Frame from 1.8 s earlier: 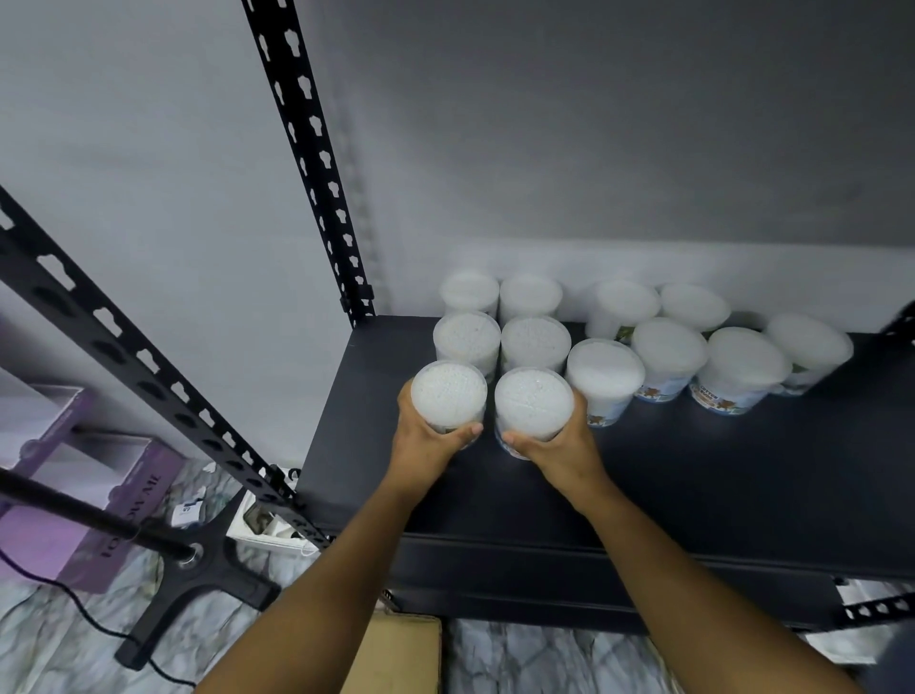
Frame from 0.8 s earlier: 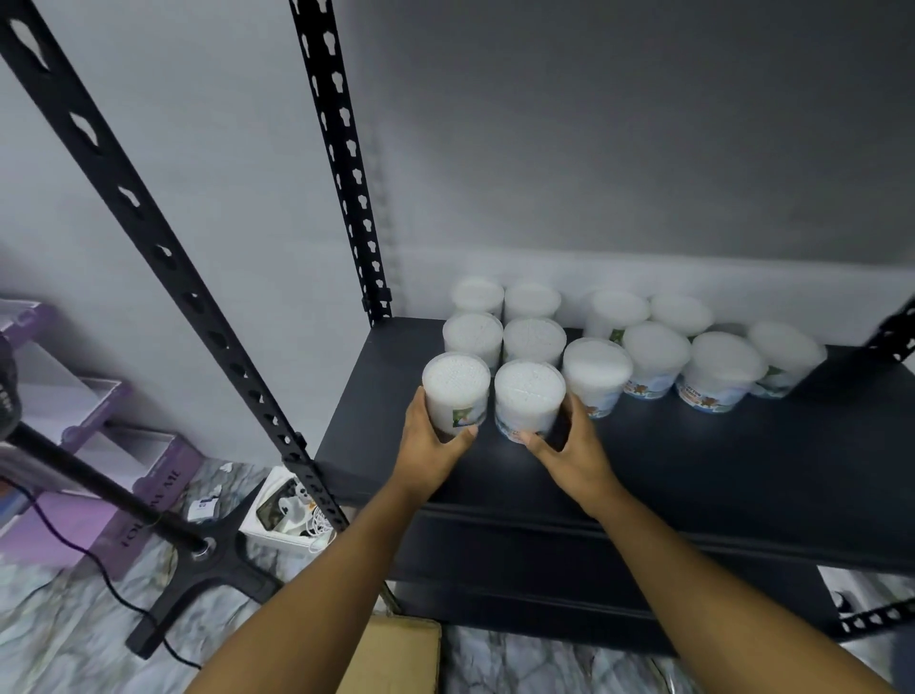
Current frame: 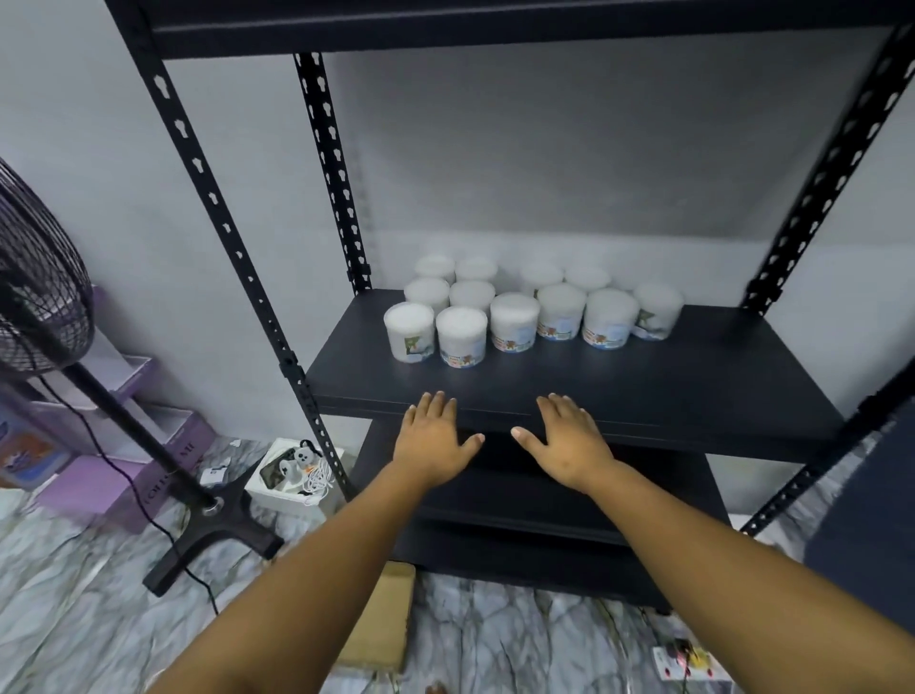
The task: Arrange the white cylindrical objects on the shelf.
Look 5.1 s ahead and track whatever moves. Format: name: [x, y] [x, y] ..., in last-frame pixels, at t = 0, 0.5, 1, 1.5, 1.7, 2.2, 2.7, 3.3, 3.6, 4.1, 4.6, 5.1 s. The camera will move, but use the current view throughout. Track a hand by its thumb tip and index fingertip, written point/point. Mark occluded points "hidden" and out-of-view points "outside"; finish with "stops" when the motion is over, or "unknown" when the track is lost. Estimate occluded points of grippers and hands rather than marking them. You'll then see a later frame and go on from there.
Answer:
white cylindrical tub: [609, 318] [609, 318] [609, 318] [609, 318] [609, 318] [615, 315] [614, 318] [634, 324] [645, 330] stops
white cylindrical tub: [656, 310] [656, 310] [656, 310] [656, 310] [656, 310] [652, 307] [651, 309] [682, 327] [690, 334] stops
left hand: [480, 430]/[450, 392] [531, 403]/[505, 365] [607, 356]/[583, 323] [644, 317]/[620, 289] [643, 318]/[621, 289] [638, 314]/[619, 285] [630, 316]/[620, 290] [647, 324]/[643, 296] [659, 330]/[657, 301] [654, 336]/[640, 306] [648, 339]/[635, 314] [641, 340]/[634, 310]
right hand: [516, 427]/[542, 395] [569, 406]/[596, 379] [635, 355]/[658, 334] [676, 304]/[688, 286] [674, 305]/[684, 281] [658, 309]/[664, 272] [654, 311]/[649, 279] [682, 327]/[688, 296] [686, 334]/[698, 301] [702, 336]/[695, 309] [706, 339]/[701, 312] [707, 342]/[698, 310]

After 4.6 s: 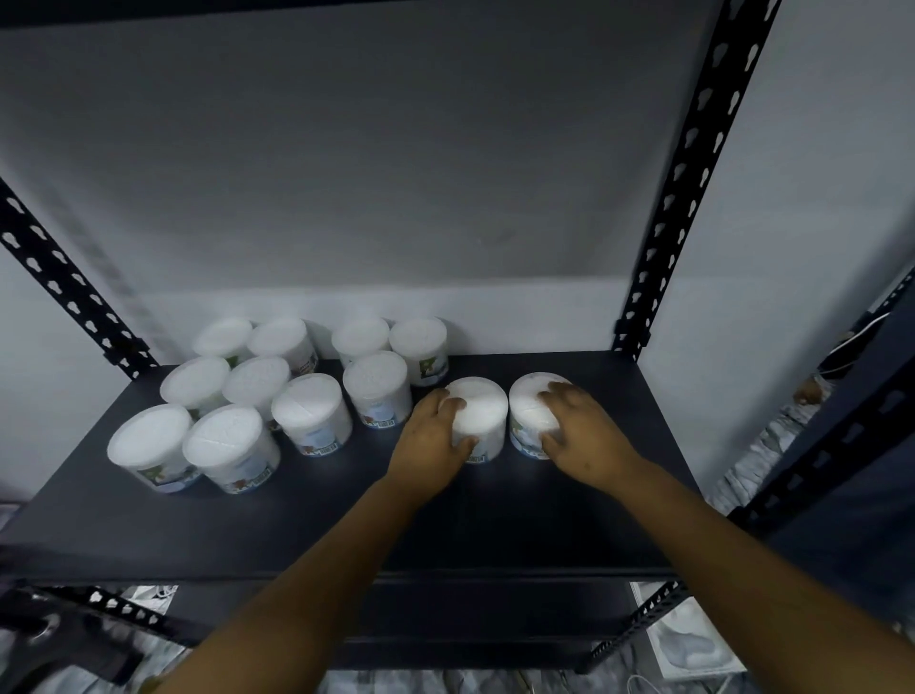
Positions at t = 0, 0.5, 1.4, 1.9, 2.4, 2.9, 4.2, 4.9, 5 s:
white cylindrical tub: [536, 415] [536, 413] [533, 414] [532, 413] [532, 413] [531, 414] [518, 417] stops
left hand: [473, 436]/[460, 398] [465, 438]/[460, 392] [481, 430]/[465, 387] [483, 427]/[467, 386] [478, 427]/[466, 388] [478, 425]/[467, 388] [456, 407]/[435, 380] [396, 387]/[370, 349] [397, 388]/[372, 349]
right hand: [544, 432]/[541, 390] [547, 435]/[538, 387] [531, 431]/[531, 386] [531, 430]/[532, 385] [532, 430]/[531, 386] [533, 432]/[530, 388] [485, 407]/[501, 367] [408, 360]/[425, 316] [406, 363]/[423, 316]

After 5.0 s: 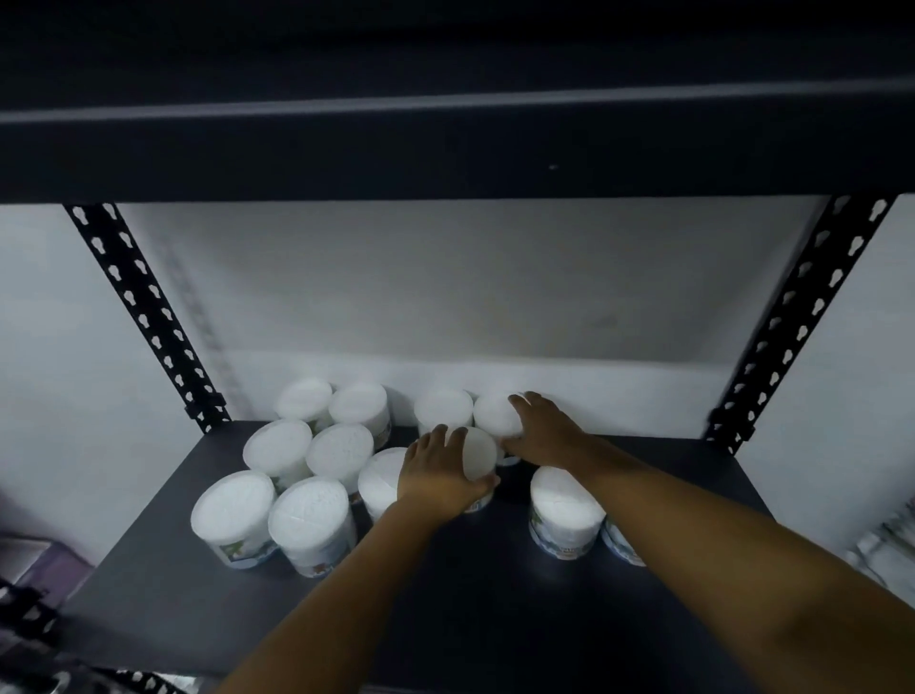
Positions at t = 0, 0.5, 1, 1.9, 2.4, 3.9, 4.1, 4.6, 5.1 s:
white cylindrical tub: [475, 465] [474, 469] [474, 475] [493, 443] [563, 521] [598, 586] [599, 584] [588, 589] [580, 588]
white cylindrical tub: [499, 422] [503, 430] [506, 435] [543, 399] [625, 494] [654, 583] [653, 581] stops
left hand: [493, 475]/[464, 428] [485, 476]/[463, 434] [498, 493]/[469, 436] [515, 454]/[476, 384] [593, 544]/[546, 448] [633, 614]/[572, 518] [633, 612]/[571, 518] [591, 629]/[560, 558] [559, 622]/[545, 557]
right hand: [498, 445]/[513, 394] [497, 448]/[510, 418] [492, 464]/[508, 397] [531, 424]/[559, 354] [624, 536]/[658, 437] [646, 622]/[689, 543] [644, 622]/[688, 542] [698, 637]/[682, 570] [686, 638]/[678, 575]

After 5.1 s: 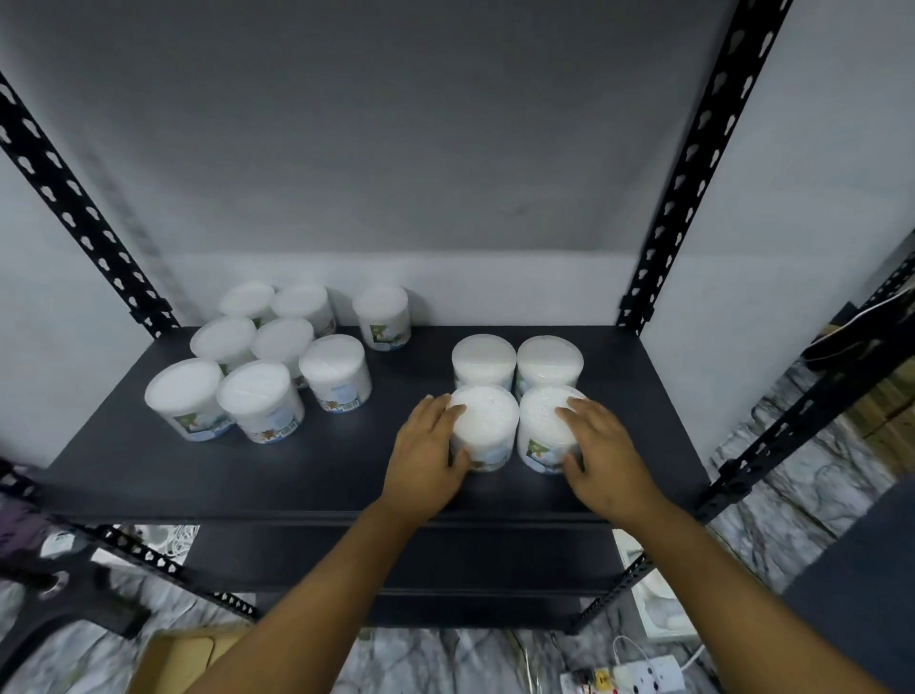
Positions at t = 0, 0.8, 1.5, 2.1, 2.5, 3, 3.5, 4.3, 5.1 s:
white cylindrical tub: [549, 428] [552, 428] [556, 426] [556, 425] [556, 426] [556, 426] [556, 425] [558, 424] [553, 405]
left hand: [465, 451]/[457, 406] [469, 446]/[462, 408] [482, 448]/[472, 416] [483, 449]/[471, 405] [482, 442]/[473, 405] [492, 446]/[473, 405] [492, 439]/[477, 406] [503, 432]/[481, 389] [481, 418]/[445, 380]
right hand: [564, 456]/[563, 412] [585, 452]/[570, 417] [575, 446]/[573, 408] [568, 445]/[569, 397] [565, 441]/[564, 398] [561, 445]/[563, 401] [562, 441]/[562, 401] [555, 434]/[561, 394] [524, 410]/[532, 367]

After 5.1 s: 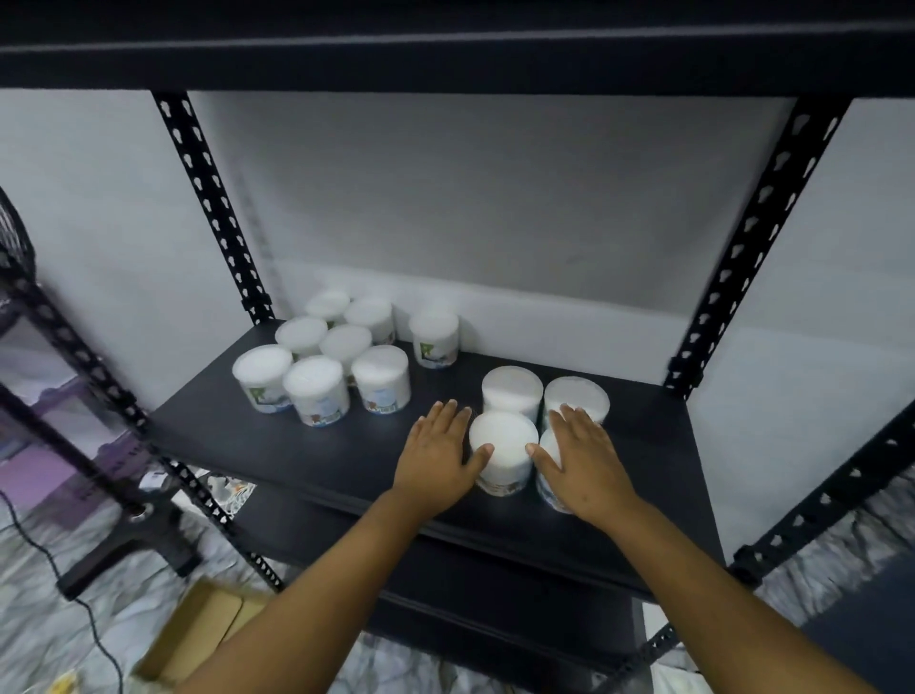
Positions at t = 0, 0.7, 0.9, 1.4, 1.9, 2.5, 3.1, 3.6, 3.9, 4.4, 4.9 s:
white cylindrical tub: [435, 338] [435, 338] [435, 338] [430, 336] [438, 344] [452, 381] [450, 391] stops
left hand: [488, 442]/[466, 401] [385, 383]/[380, 338] [382, 384]/[384, 333] [383, 391]/[391, 340] [386, 383]/[393, 340] [397, 390]/[401, 346] [383, 394]/[392, 353] [384, 390]/[387, 356] [382, 392]/[387, 354] [379, 389]/[388, 356] [379, 386]/[389, 355]
right hand: [531, 444]/[551, 406] [420, 351]/[450, 326] [414, 342]/[442, 315] [405, 341]/[436, 311] [411, 349]/[441, 319] [426, 388]/[457, 350] [434, 405]/[442, 368] [443, 406]/[441, 369] [444, 408]/[439, 366] [443, 405]/[440, 369] [437, 398]/[442, 377]

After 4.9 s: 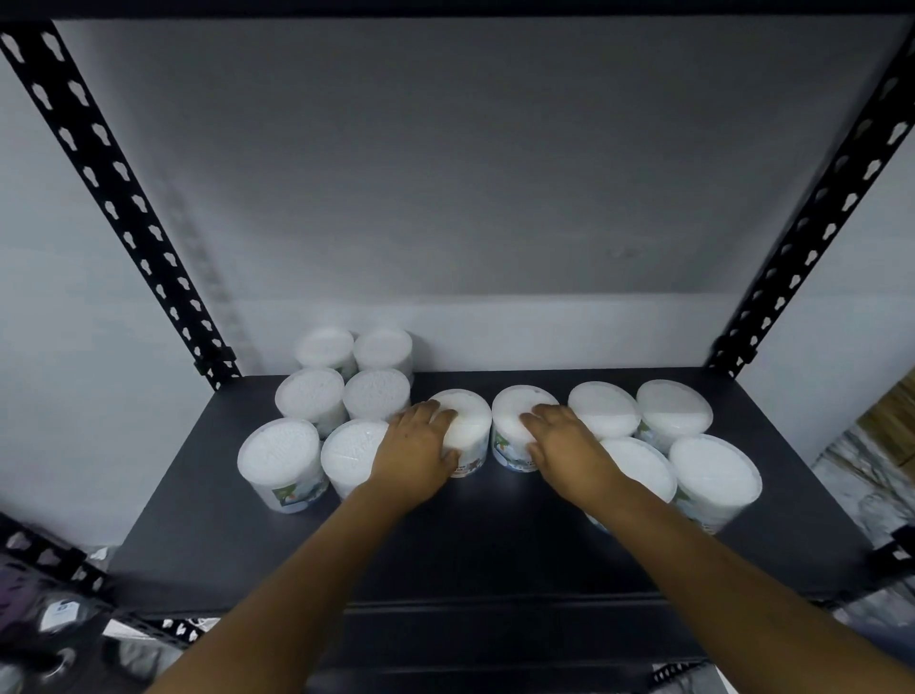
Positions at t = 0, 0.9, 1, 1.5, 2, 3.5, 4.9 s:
white cylindrical tub: [520, 426] [526, 424] [526, 425] [525, 425] [527, 424] [528, 426] [543, 443]
left hand: [456, 444]/[453, 402] [466, 444]/[460, 405] [467, 443]/[461, 404] [470, 444]/[461, 405] [470, 441]/[462, 402] [475, 444]/[468, 402] [377, 504]/[335, 457]
right hand: [532, 441]/[523, 413] [531, 439]/[523, 405] [531, 439]/[522, 405] [533, 438]/[522, 403] [531, 439]/[523, 404] [531, 437]/[530, 400] [416, 492]/[434, 422]

